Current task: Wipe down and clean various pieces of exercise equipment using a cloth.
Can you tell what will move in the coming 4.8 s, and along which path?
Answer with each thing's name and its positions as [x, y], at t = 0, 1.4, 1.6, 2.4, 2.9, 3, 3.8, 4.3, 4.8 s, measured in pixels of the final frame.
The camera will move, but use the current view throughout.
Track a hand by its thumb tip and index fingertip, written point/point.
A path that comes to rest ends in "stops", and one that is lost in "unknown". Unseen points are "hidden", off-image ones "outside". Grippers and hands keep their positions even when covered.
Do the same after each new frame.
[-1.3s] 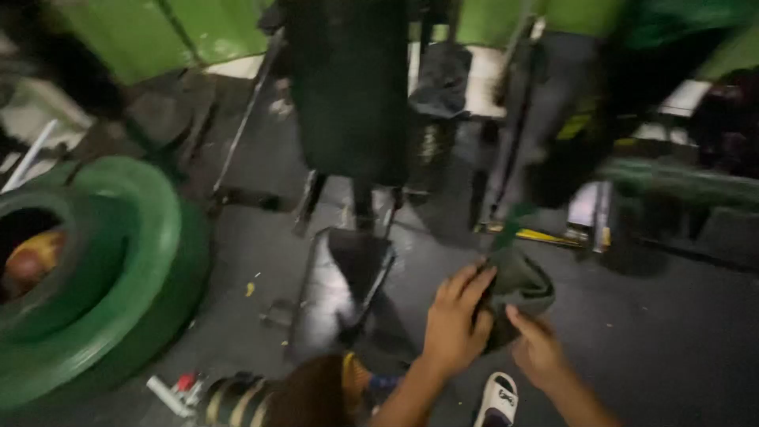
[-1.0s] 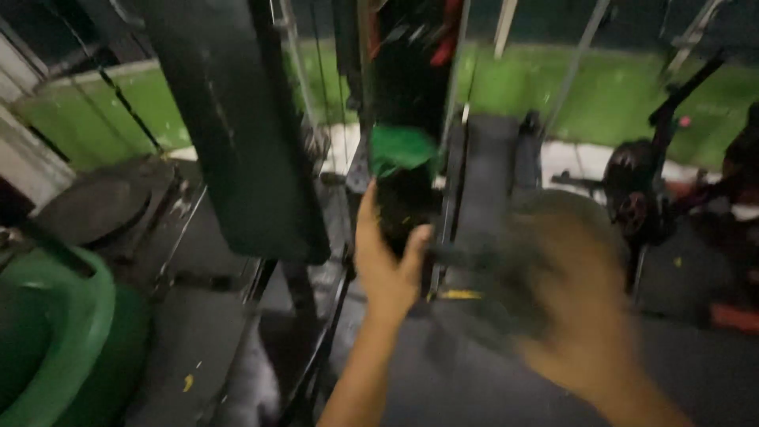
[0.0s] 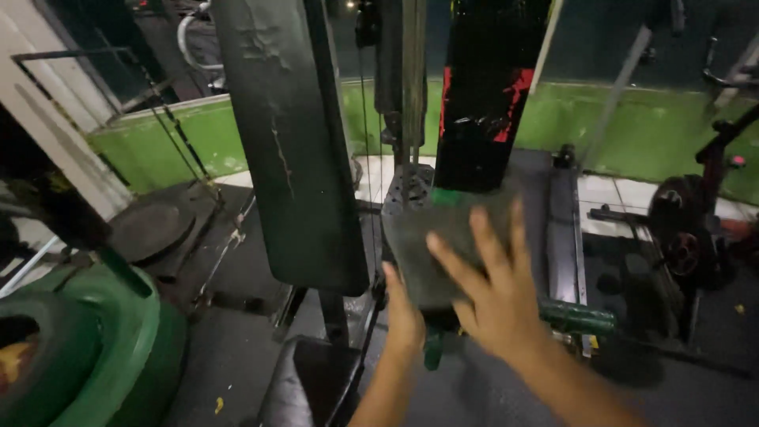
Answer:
dark grey cloth: [445, 247] [445, 181] [471, 23] [453, 151] [466, 153] [485, 37] [452, 186] [456, 183] [436, 355]
black machine arm with green tape: [468, 178] [480, 101] [458, 252] [443, 284] [452, 290] [461, 254] [443, 291] [448, 305] [483, 206]
left hand: [400, 274]/[422, 252] [450, 206]/[435, 171] [416, 184]/[435, 164] [436, 200]/[432, 175] [437, 201]/[437, 175] [423, 192]/[436, 172] [438, 202]/[428, 169] [413, 230]/[424, 212] [401, 350]/[415, 338]
right hand: [457, 294]/[439, 247] [438, 210]/[429, 152] [461, 102]/outside [439, 192]/[429, 120] [449, 186]/[437, 115] [462, 124]/[445, 20] [441, 222]/[422, 156] [435, 232]/[412, 167] [443, 397]/[429, 353]

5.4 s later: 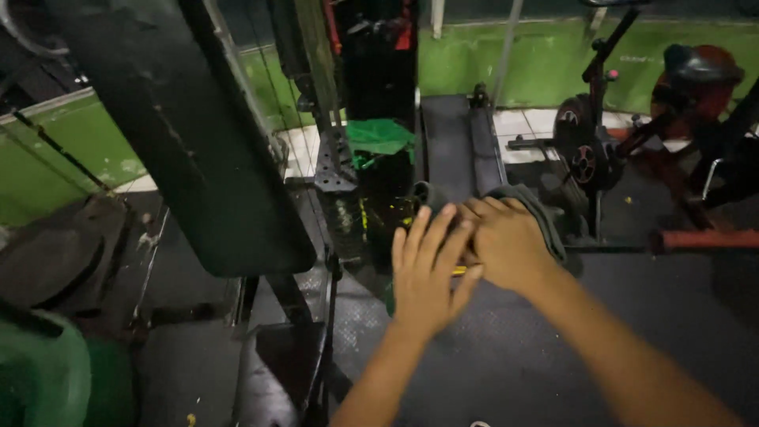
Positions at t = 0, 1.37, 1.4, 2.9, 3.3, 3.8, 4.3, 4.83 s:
dark grey cloth: [504, 225] [572, 255] [572, 254] [537, 154] [379, 210] [394, 313] [470, 227] [501, 226]
black machine arm with green tape: [385, 178] [396, 207] [398, 205] [393, 182] [408, 162] [413, 173] [391, 177] [364, 192]
left hand: [477, 272]/[468, 236] [572, 240]/[545, 203] [577, 242]/[550, 203] [401, 238]/[364, 209] [373, 270]/[373, 258] [333, 285]/[348, 277] [427, 262]/[400, 219] [422, 240]/[420, 209]
right hand: [463, 248]/[461, 210] [524, 258]/[511, 232] [528, 251]/[514, 234] [514, 189]/[539, 171] [366, 259]/[346, 211] [418, 342]/[424, 307] [473, 268]/[463, 218] [454, 237]/[463, 200]

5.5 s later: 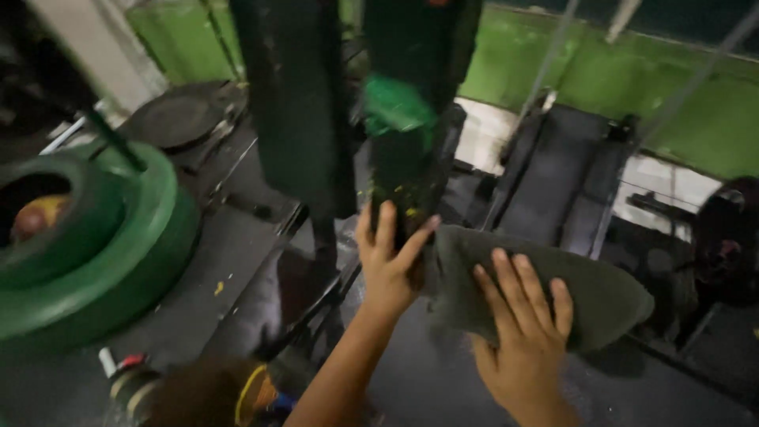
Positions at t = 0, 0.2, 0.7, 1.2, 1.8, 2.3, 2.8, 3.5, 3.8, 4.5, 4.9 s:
dark grey cloth: [534, 291] [500, 288] [282, 382] [177, 401] [111, 266] [95, 213] [127, 192] [189, 173] [203, 159] [145, 62] [185, 103]
black machine arm with green tape: [401, 154] [412, 123] hidden hidden hidden hidden hidden hidden hidden hidden hidden
left hand: [415, 243]/[430, 222] [401, 244]/[415, 219] [245, 393]/[251, 358] [141, 399]/[154, 386] [62, 272]/[81, 264] [82, 206]/[110, 206] [111, 179]/[143, 191] [169, 151]/[188, 144] [159, 137]/[179, 126] [153, 66]/[164, 47] [160, 67]/[190, 73]
right hand: [477, 322]/[482, 271] [453, 319]/[460, 284] [316, 339]/[296, 358] [186, 392]/[208, 361] [139, 265]/[156, 266] [144, 218]/[164, 214] [130, 180]/[143, 184] [211, 166]/[227, 162] [227, 174]/[249, 178] [131, 84]/[120, 50] [166, 90]/[201, 84]

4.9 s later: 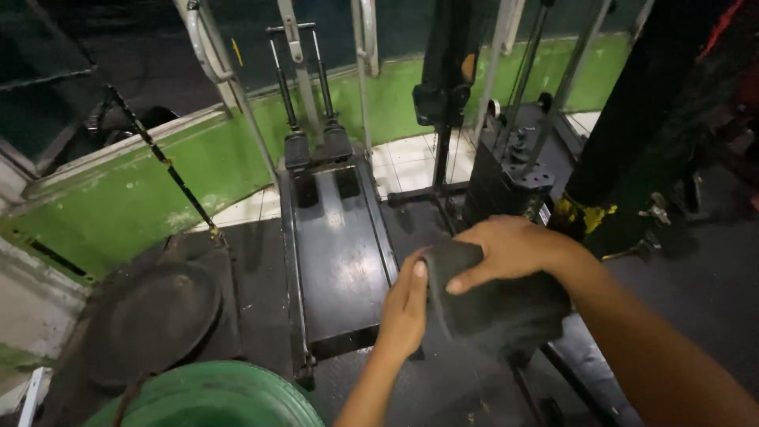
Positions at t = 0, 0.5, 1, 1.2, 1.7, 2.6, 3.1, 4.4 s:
dark grey cloth: [496, 297] [507, 265] [708, 397] outside [636, 319] outside outside [570, 316]
black machine arm with yellow paint patches: [584, 215] [655, 205] outside outside outside outside outside outside
left hand: [420, 265]/[429, 251] [456, 290]/[443, 249] [605, 330]/[615, 284] [639, 337]/[647, 294] [581, 346]/[623, 242] [604, 365]/[599, 280] [598, 373]/[597, 312] [512, 325]/[493, 281]
right hand: [456, 295]/[458, 255] [503, 300]/[502, 267] [693, 338]/[734, 305] [744, 286]/outside [617, 326]/[665, 301] outside outside [582, 361]/[598, 313]

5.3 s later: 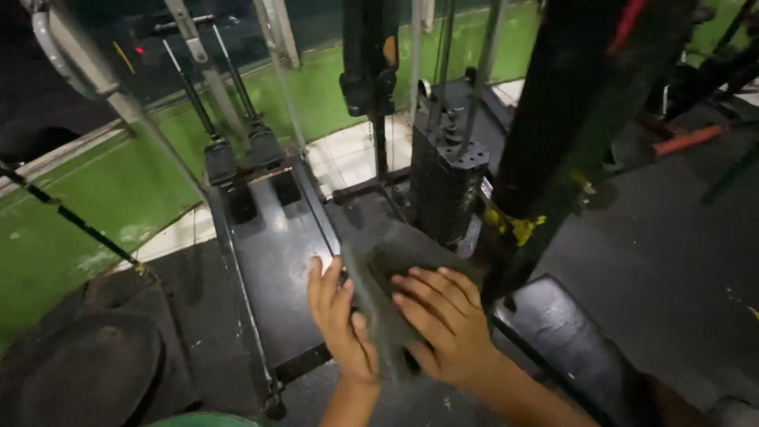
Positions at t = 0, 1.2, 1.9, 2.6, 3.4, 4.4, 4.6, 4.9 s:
dark grey cloth: [403, 291] [537, 245] [506, 306] [450, 295] [391, 284] [460, 220] [533, 198] outside
black machine arm with yellow paint patches: [512, 223] [597, 199] [572, 244] [519, 215] [676, 267] [676, 267] [676, 267] [751, 289]
left hand: [360, 319]/[354, 282] [515, 254]/[504, 193] [508, 250]/[497, 194] [526, 278]/[498, 207] [369, 282]/[376, 264] [447, 193]/[464, 184] [523, 203]/[548, 197] [730, 258]/[753, 284]
right hand: [406, 327]/[399, 290] [494, 277]/[506, 243] [516, 275]/[558, 244] [478, 309]/[505, 278] [421, 272]/[423, 208] [481, 286]/[509, 228] [521, 333]/[568, 287] [687, 325]/outside

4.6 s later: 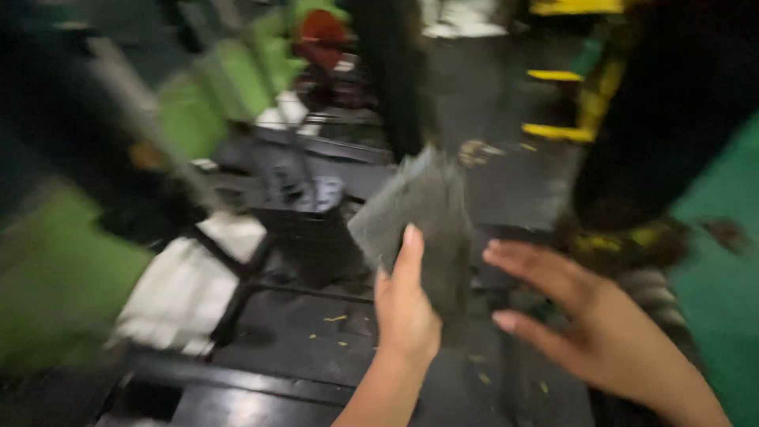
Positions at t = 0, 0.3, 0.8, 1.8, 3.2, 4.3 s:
dark grey cloth: [417, 231] [572, 143] [541, 165] [511, 154] [439, 199] [476, 231]
black machine arm with yellow paint patches: [623, 241] [652, 224] [589, 156] [537, 109] [452, 128] [452, 128]
left hand: [418, 243]/[423, 220] [583, 195]/[597, 198] [500, 168]/[559, 114] [521, 172]/[530, 116] [437, 242]/[434, 203] [458, 239]/[481, 212]
right hand: [510, 337]/[494, 272] [612, 256]/[634, 199] [562, 214]/[584, 160] [512, 212]/[523, 147] [416, 242]/[438, 198] [477, 242]/[493, 230]

